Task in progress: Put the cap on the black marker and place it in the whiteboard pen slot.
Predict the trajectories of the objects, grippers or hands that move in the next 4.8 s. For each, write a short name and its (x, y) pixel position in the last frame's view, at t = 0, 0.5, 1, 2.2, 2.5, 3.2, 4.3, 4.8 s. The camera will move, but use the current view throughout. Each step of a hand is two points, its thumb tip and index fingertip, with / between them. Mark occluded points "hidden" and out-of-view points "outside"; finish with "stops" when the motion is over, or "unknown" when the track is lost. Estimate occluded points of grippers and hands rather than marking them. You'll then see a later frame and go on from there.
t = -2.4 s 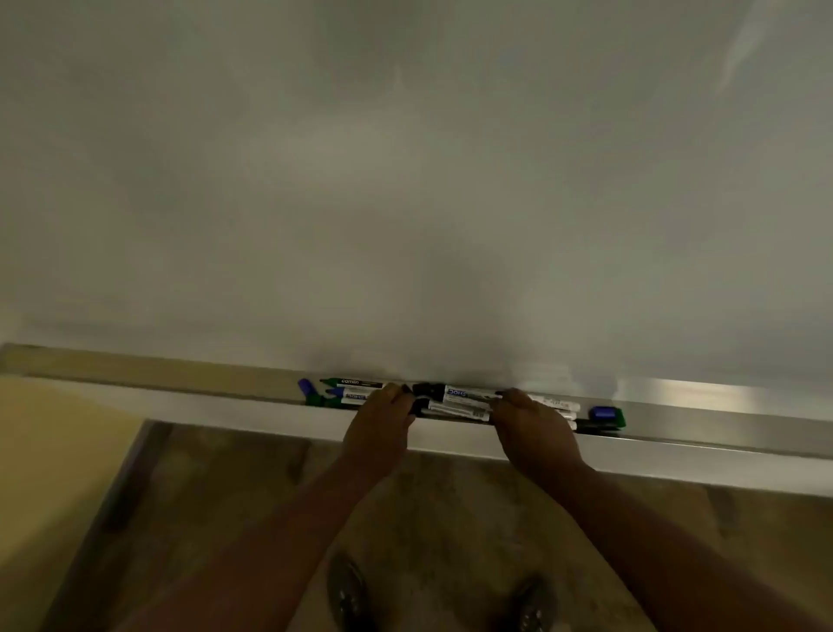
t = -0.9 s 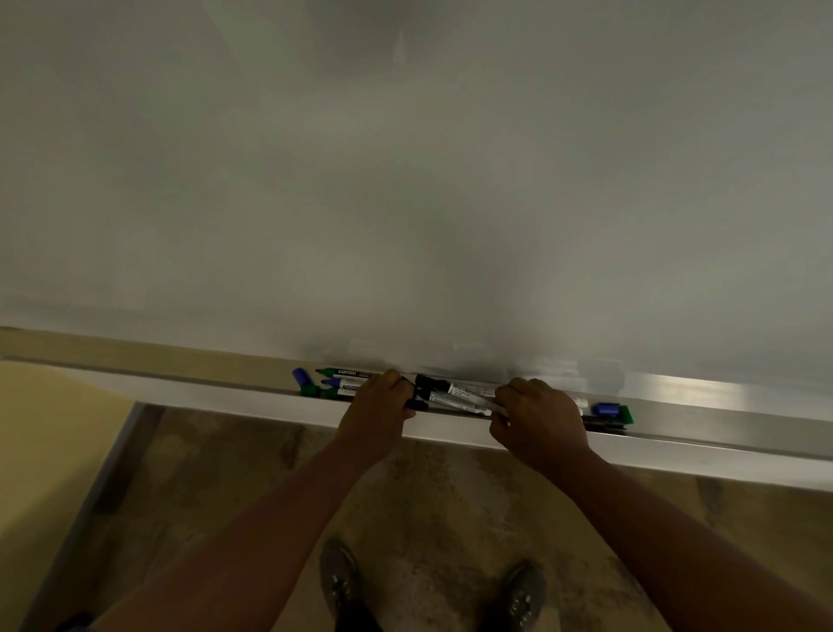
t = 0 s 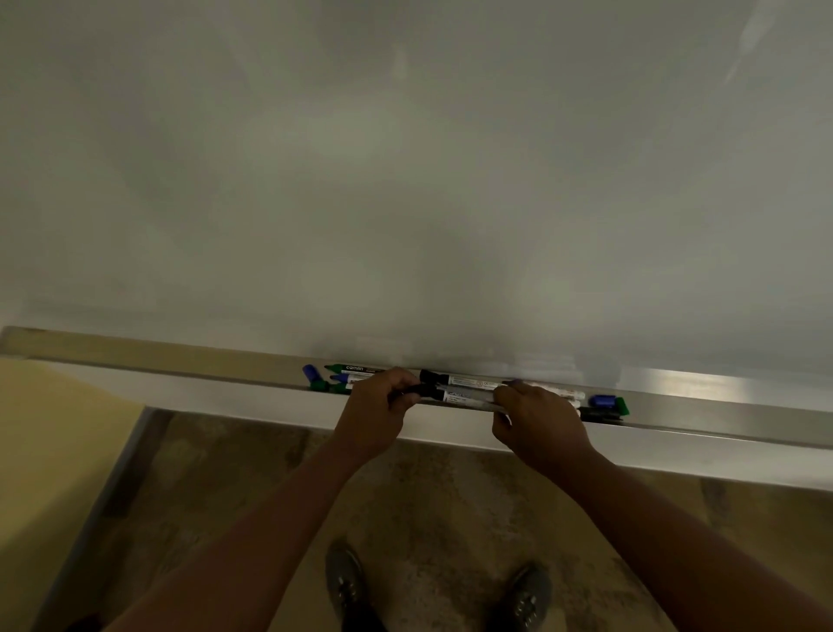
black marker: (466, 397) (457, 392) (456, 394) (487, 387) (481, 381) (480, 378) hidden hidden
black marker: (462, 396) (462, 396) (462, 396) (462, 396) (462, 396) (462, 396) (445, 398) (460, 396)
black marker cap: (416, 388) (427, 385) (429, 389) (463, 382) (456, 379) (459, 378) hidden hidden
left hand: (414, 394)/(420, 382) (414, 364)/(428, 390) (409, 362)/(415, 406) (439, 397)/(441, 393) (441, 399)/(440, 392) (444, 404)/(443, 395) (417, 415)/(423, 400) (407, 388)/(414, 375)
right hand: (499, 412)/(500, 411) (469, 405)/(467, 384) (463, 402)/(465, 395) (508, 406)/(500, 396) (505, 405)/(498, 388) (508, 401)/(502, 384) (441, 409)/(435, 406) (474, 407)/(466, 390)

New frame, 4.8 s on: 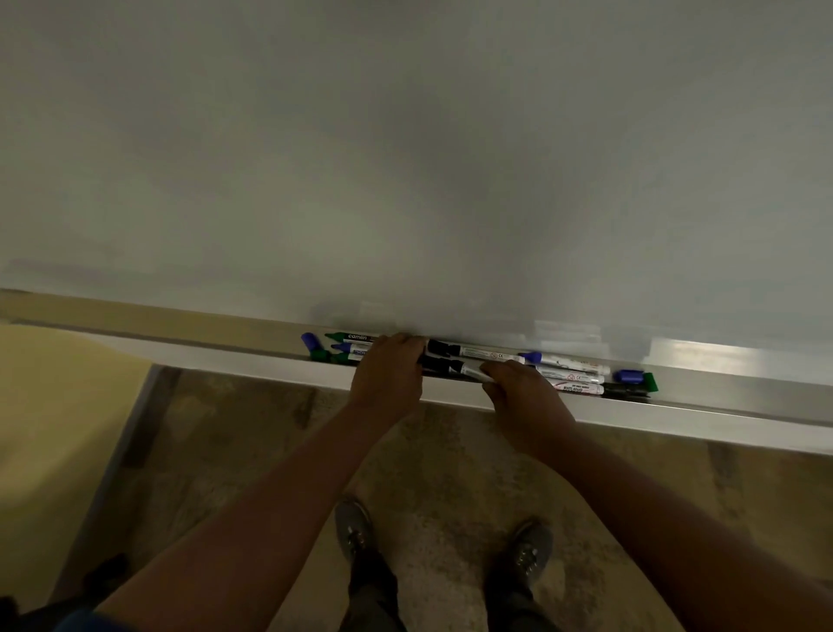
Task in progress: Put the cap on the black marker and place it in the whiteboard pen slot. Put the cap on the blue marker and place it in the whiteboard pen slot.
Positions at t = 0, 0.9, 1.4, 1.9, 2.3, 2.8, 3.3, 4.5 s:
black marker: (474, 373) (494, 377) (486, 374) (486, 379) (479, 375) (475, 384) (475, 372) (583, 363)
black marker cap: hidden (410, 359) (431, 354) (439, 371) (447, 375) (449, 381) (443, 369) (552, 357)
left hand: (415, 361)/(422, 347) (427, 368)/(413, 351) (426, 359)/(426, 333) (437, 359)/(447, 358) (423, 335)/(424, 394) (428, 345)/(428, 399) (440, 373)/(445, 375) (434, 370)/(451, 353)
right hand: (488, 383)/(479, 364) (495, 390)/(487, 374) (496, 387)/(487, 365) (488, 393)/(489, 376) (488, 383)/(487, 368) (482, 399)/(484, 382) (486, 403)/(474, 377) (646, 395)/(636, 371)

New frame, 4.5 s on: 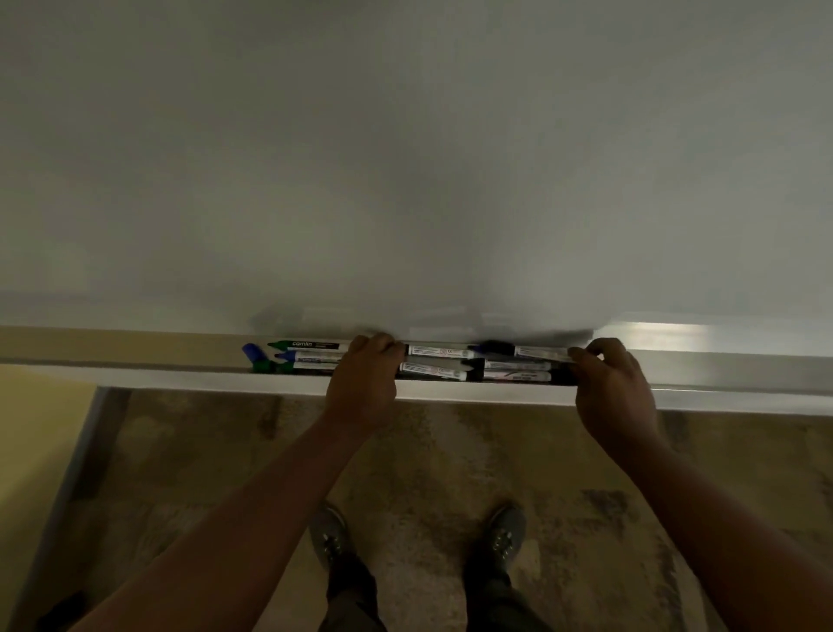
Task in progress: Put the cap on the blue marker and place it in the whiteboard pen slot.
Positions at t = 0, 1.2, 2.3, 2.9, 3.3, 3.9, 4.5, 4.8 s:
black marker: (531, 351) (557, 351) (607, 360) stops
black marker: (435, 352) (435, 352) (435, 352) (427, 354) (409, 352) (400, 369) (383, 392) (367, 385)
black marker cap: (498, 348) (528, 347) hidden (572, 353) stops
left hand: (382, 370)/(399, 351) (367, 377)/(384, 348) (369, 380)/(386, 357) (353, 393)/(367, 360) (339, 375)/(350, 352) (341, 368)/(355, 352) (351, 373)/(366, 357) (335, 338)/(355, 360)
right hand: (589, 378)/(579, 355) (609, 377)/(596, 358) (559, 369)/(554, 364) (450, 359)/(450, 360) (447, 367)/(445, 365) (434, 369)/(440, 371) (416, 383)/(422, 371) (409, 368)/(408, 365)

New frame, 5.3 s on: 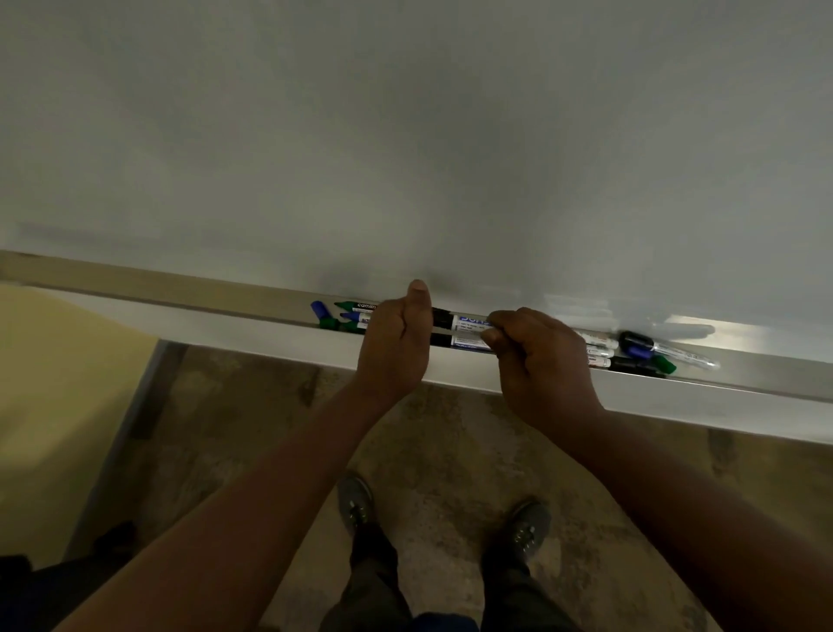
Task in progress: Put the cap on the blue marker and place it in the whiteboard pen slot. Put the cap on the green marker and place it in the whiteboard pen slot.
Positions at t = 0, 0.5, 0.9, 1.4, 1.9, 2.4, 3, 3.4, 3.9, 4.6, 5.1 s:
black marker: (471, 323) (469, 342) (466, 319) (459, 320) stops
green marker: (373, 327) (373, 327) (373, 327) (373, 327) (361, 321) (371, 320) (416, 314) (437, 318) (447, 310) (455, 324) (451, 346)
green marker cap: (328, 323) (328, 323) (328, 323) hidden hidden hidden (353, 310) (381, 312) (410, 303) (425, 313) (424, 337)
black marker cap: (441, 318) (444, 337) (442, 319) (433, 321) stops
left hand: (418, 284)/(429, 338) (434, 312)/(436, 342) (401, 343)/(405, 325) (350, 328)/(357, 315) (321, 346)/(334, 323) (321, 334)/(335, 320) (355, 317)/(357, 288) (376, 317)/(385, 294) (390, 295)/(404, 287) (403, 275)/(416, 324) (408, 306)/(419, 344)
right hand: (491, 327)/(482, 328) (485, 361)/(475, 343) (502, 349)/(483, 327) (457, 347)/(447, 336) (397, 343)/(401, 335) (409, 339)/(416, 334) (449, 332)/(447, 327) (467, 335)/(466, 330) (489, 322)/(481, 302) (475, 329)/(471, 334) (465, 353)/(465, 363)

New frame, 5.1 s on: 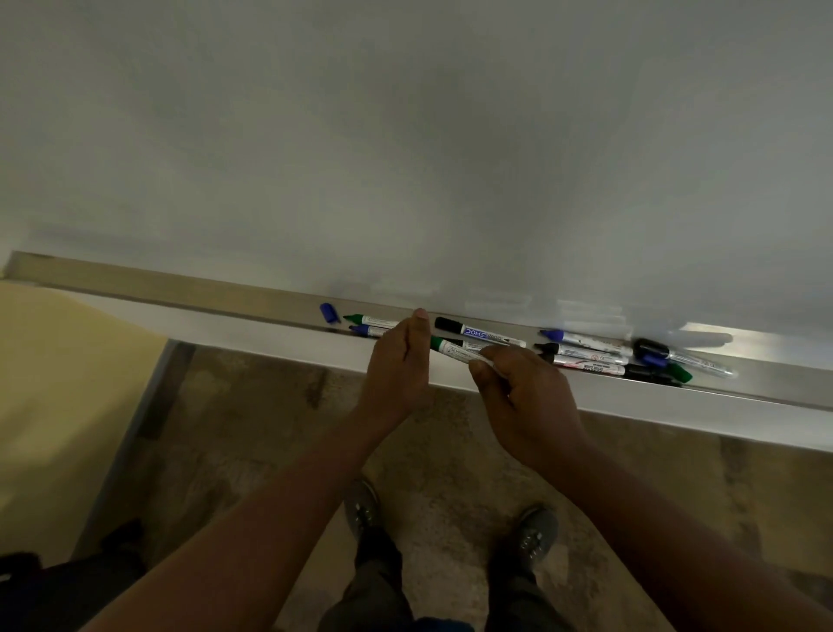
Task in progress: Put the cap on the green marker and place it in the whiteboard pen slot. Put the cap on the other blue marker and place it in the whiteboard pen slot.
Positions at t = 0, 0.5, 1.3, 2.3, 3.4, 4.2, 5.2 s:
green marker: (465, 354) (486, 337) (466, 323) (483, 328) stops
blue marker: (370, 331) (370, 331) (401, 337) (464, 358) (444, 348) (442, 341) (398, 337)
green marker cap: (436, 344) (456, 329) (445, 321) stops
blue marker cap: (329, 313) (329, 313) (329, 313) (329, 313) hidden (410, 326) (361, 323)
left hand: (420, 312)/(431, 351) (418, 343)/(420, 332) (375, 339)/(393, 322) (455, 366)/(459, 343) (361, 311)/(354, 302) (391, 305)/(403, 318) (379, 314)/(370, 315)
right hand: (479, 361)/(478, 371) (517, 351)/(511, 338) (490, 353)/(488, 341) (480, 383)/(471, 351) (459, 363)/(451, 344) (447, 350)/(446, 348) (429, 353)/(415, 333)

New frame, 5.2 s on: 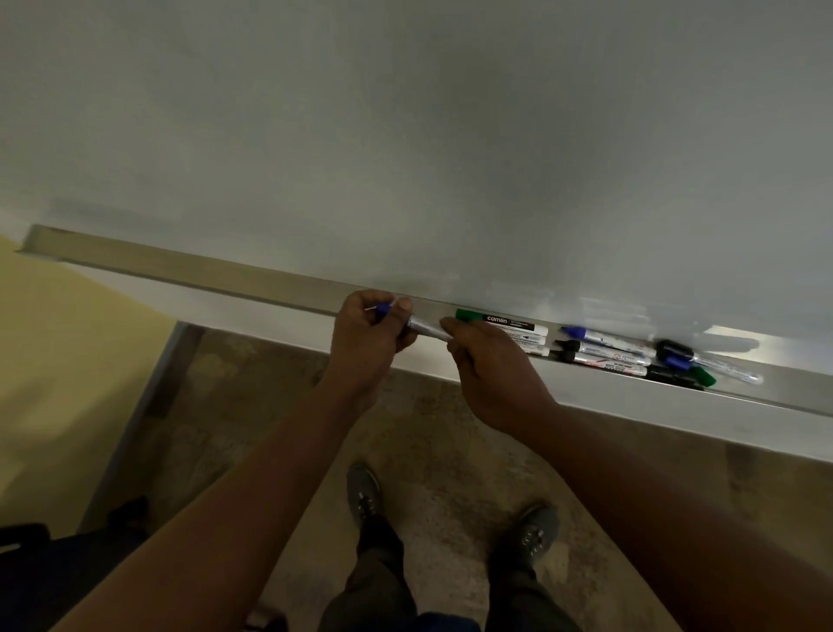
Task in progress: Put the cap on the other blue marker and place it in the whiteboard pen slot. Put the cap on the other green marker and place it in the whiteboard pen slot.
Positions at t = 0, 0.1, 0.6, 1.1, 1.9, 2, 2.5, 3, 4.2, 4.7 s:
blue marker: (422, 326) (411, 321) (380, 305) (376, 305) (387, 320) stops
green marker: (408, 316) (408, 316) (408, 316) (384, 311) (602, 349) (659, 363) outside outside outside (808, 371)
blue marker cap: (384, 310) (371, 307) (336, 298) (336, 295) (358, 314) stops
green marker cap: (703, 377) (703, 377) (703, 377) (703, 377) (703, 377) (703, 377) (713, 378) (730, 382) (671, 327) (619, 336)
left hand: (403, 302)/(394, 302) (390, 296)/(372, 299) (358, 282)/(336, 294) (366, 277)/(339, 297) (455, 326)/(448, 315) (528, 342)/(530, 337) (727, 381)/(706, 377) (713, 379)/(720, 382) (673, 285)/(672, 343) (632, 310)/(620, 351)
right hand: (453, 343)/(440, 322) (451, 340)/(436, 321) (436, 335)/(423, 328) (422, 338)/(412, 321) (586, 374)/(588, 359) (622, 384)/(630, 371) (783, 426)/(797, 418) (801, 437)/(814, 427) (731, 352)/(722, 325) (662, 364)/(657, 335)

